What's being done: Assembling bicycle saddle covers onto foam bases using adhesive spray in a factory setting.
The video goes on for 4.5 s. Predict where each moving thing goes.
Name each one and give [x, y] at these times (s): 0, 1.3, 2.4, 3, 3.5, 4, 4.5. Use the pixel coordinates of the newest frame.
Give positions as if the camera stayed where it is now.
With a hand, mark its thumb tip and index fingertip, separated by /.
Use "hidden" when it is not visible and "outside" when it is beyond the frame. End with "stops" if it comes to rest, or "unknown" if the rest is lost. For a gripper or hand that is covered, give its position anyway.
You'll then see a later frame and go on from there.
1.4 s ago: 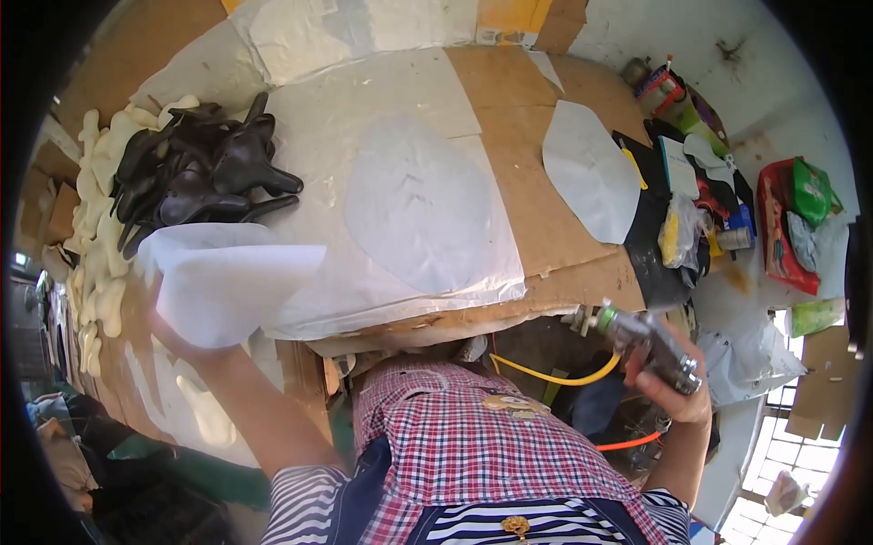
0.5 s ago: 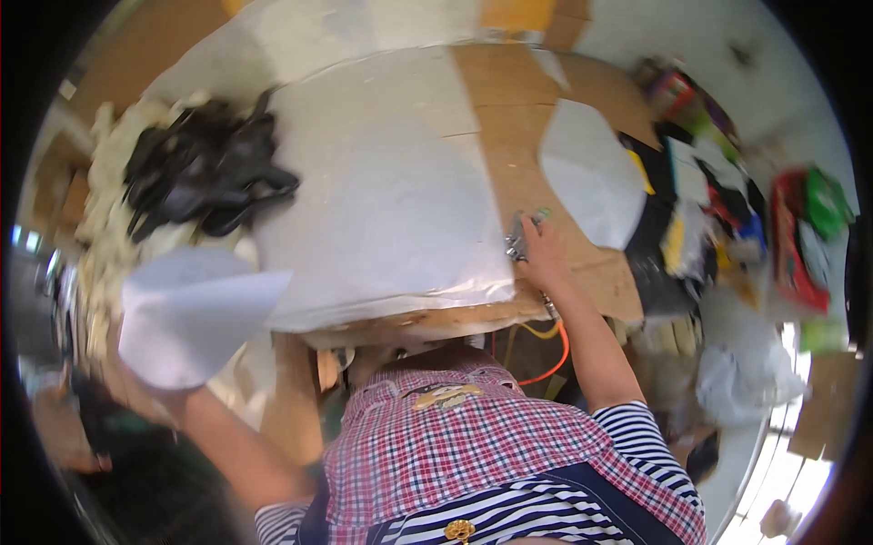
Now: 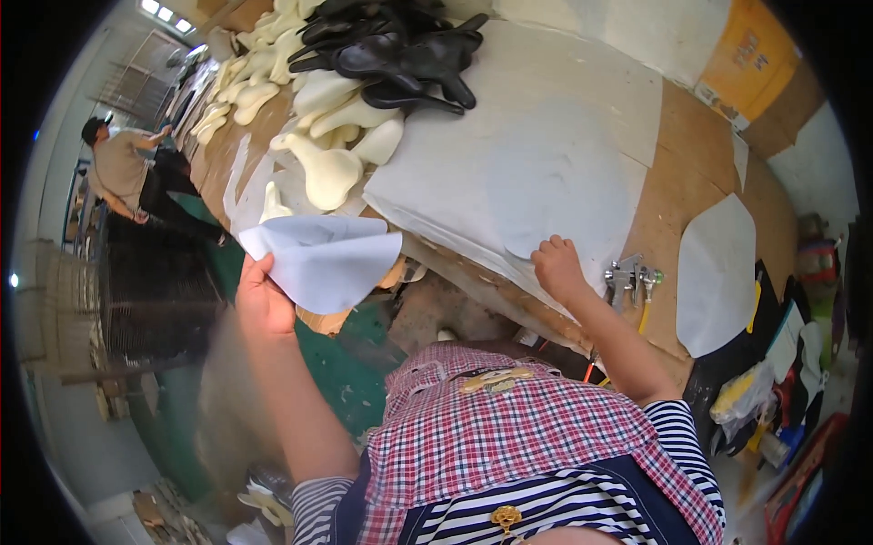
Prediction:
saddle cover with white backing: [327, 259] [322, 337] [312, 367] [321, 427] [309, 468] [309, 478] hidden
black saddle cover with orange-white stripe: [557, 184] [490, 162] [306, 294] [275, 383] [269, 452] [269, 474] hidden
black saddle cover with red-white stripe: [716, 275] [716, 275] [721, 280] [750, 253] [412, 124] [203, 269] [191, 319]
left hand: [267, 254]/[267, 230] [302, 359]/[322, 348] [232, 341]/[232, 338] [246, 415]/[244, 415] [276, 471]/[276, 471] [289, 499]/[289, 500] [285, 492]/[286, 495]
right hand: [542, 264]/[542, 263] [474, 88]/[460, 73] [695, 335]/[686, 342] [753, 238]/[746, 238] [377, 99]/[380, 96] [150, 268]/[145, 259] [160, 312]/[157, 310]

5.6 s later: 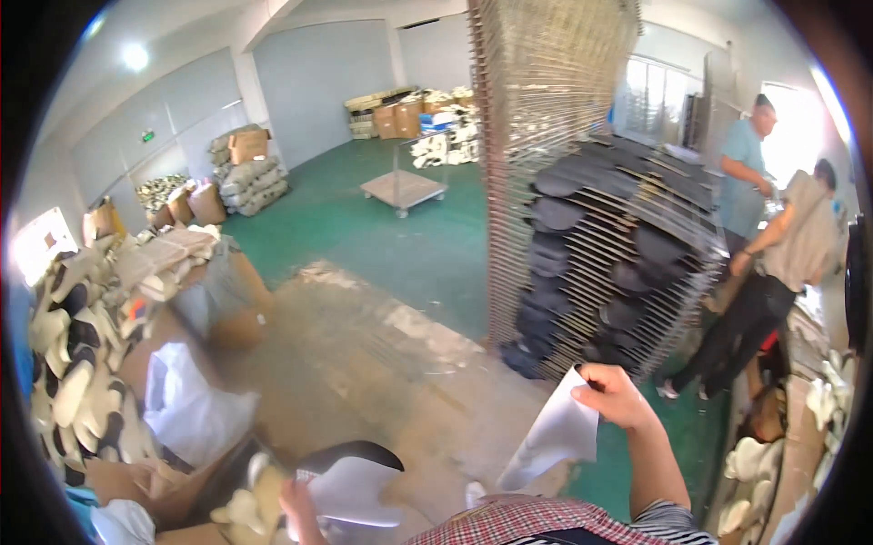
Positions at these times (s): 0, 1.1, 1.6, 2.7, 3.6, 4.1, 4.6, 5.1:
saddle cover with white backing: [352, 496] [343, 259] [401, 213] [529, 158] [597, 148] [632, 144] hidden hidden
black saddle cover with orange-white stripe: [352, 455] [352, 253] hidden hidden hidden hidden hidden hidden
black saddle cover with red-white stripe: [557, 432] [443, 213] [490, 169] [584, 144] [651, 144] [664, 141] [677, 138] [667, 132]
left hand: [299, 485]/[298, 484] [328, 243]/[326, 244] [401, 196]/[400, 197] [530, 151]/[530, 151] [594, 139]/[593, 139] [629, 136]/[627, 136] [650, 144]/[650, 146] [661, 148]/[662, 150]
right hand: [575, 394]/[590, 395] [449, 197]/[451, 201] [511, 162]/[510, 164] [598, 142]/[599, 144] [657, 143]/[657, 144] [672, 141]/[673, 142] [676, 137]/[677, 138] [673, 132]/[674, 132]

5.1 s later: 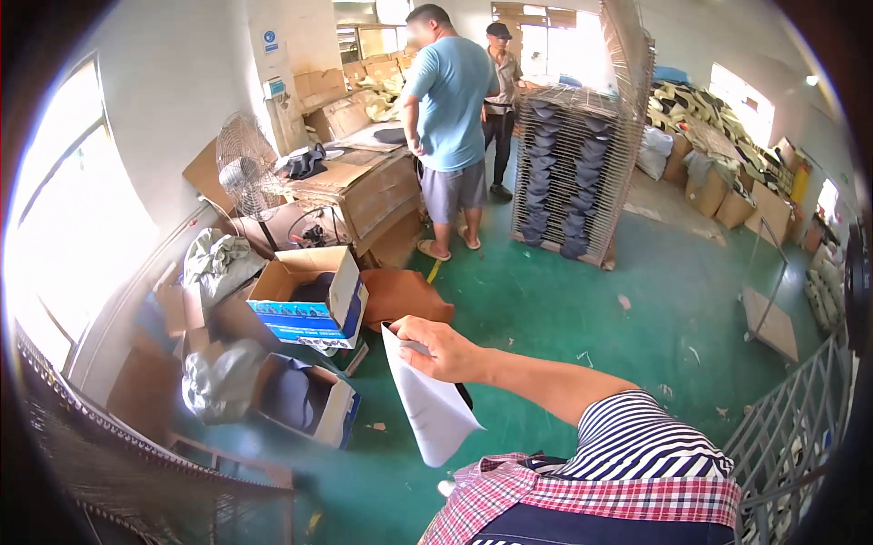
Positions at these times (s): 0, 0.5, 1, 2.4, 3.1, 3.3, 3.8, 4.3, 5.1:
saddle cover with white backing: hidden hidden hidden hidden outside outside [296, 419] [258, 309] [300, 220]
black saddle cover with orange-white stripe: hidden hidden hidden hidden hidden hidden hidden [256, 297] [305, 203]
black saddle cover with red-white stripe: [431, 402] [356, 390] [392, 405] outside [328, 480] [383, 411] [411, 213] [399, 180] [341, 174]
left hand: outside outside outside outside outside outside [267, 412]/[266, 412] [247, 307]/[244, 307] [295, 211]/[293, 209]
right hand: [407, 353]/[405, 341] [366, 367]/[364, 356] [394, 377]/[391, 365] outside [298, 407]/[290, 398] [349, 328]/[339, 321] [419, 164]/[413, 156] [412, 145]/[410, 139] [309, 201]/[295, 191]

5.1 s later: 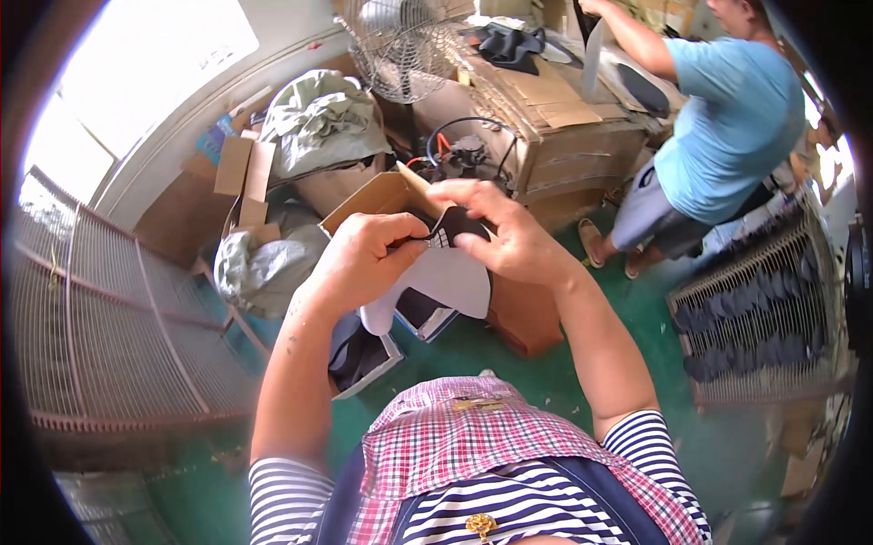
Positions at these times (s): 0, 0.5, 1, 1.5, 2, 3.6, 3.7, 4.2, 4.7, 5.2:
saddle cover with white backing: [416, 289] [362, 339] [319, 358] [346, 334] [353, 340] [533, 318] [533, 319] [523, 308] [503, 298] [446, 275]
black saddle cover with orange-white stripe: [450, 245] [468, 298] [604, 278] [658, 242] [672, 243] [675, 269] [668, 281] [682, 265] [678, 261] [614, 199]
left hand: [416, 250]/[416, 238] [343, 308]/[343, 295] [322, 332]/[319, 335] [326, 318]/[320, 321] [369, 324]/[365, 326] [561, 285]/[559, 283] [560, 290]/[559, 288] [552, 277]/[551, 276] [529, 261]/[530, 262] [478, 233]/[477, 233]
right hand: [464, 242]/[439, 199] [512, 251]/[503, 239] [666, 198]/[663, 191] [774, 145]/[769, 135] [789, 113]/[781, 108] [757, 225]/[755, 231] [752, 239]/[751, 246] [778, 239]/[775, 243] [773, 237]/[770, 237] [739, 179]/[737, 180]

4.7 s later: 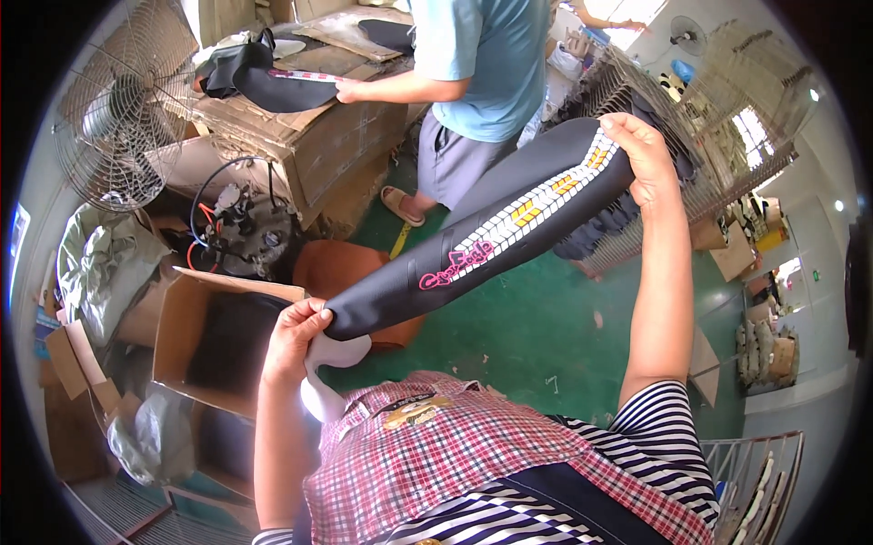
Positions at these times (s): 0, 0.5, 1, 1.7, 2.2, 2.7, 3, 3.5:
saddle cover with white backing: [327, 368] [262, 386] [246, 384] [180, 299] [165, 307] [172, 261] [240, 228] [265, 202]
black saddle cover with orange-white stripe: [488, 234] [349, 230] [399, 144] [392, 117] [422, 141] [353, 36] stops
left hand: [327, 312]/[328, 313] [259, 322]/[260, 322] [225, 365]/[221, 358] [140, 310]/[135, 307] [129, 281]/[126, 274] [173, 238]/[169, 228] [224, 203]/[225, 192] [231, 215]/[242, 192]
right hand: [605, 122]/[599, 122] [533, 81]/[530, 82] [496, 43]/[494, 42] [420, 92]/[418, 92] [449, 78]/[443, 81] [324, 102]/[319, 81] [297, 217]/[266, 218] [317, 188]/[303, 194]

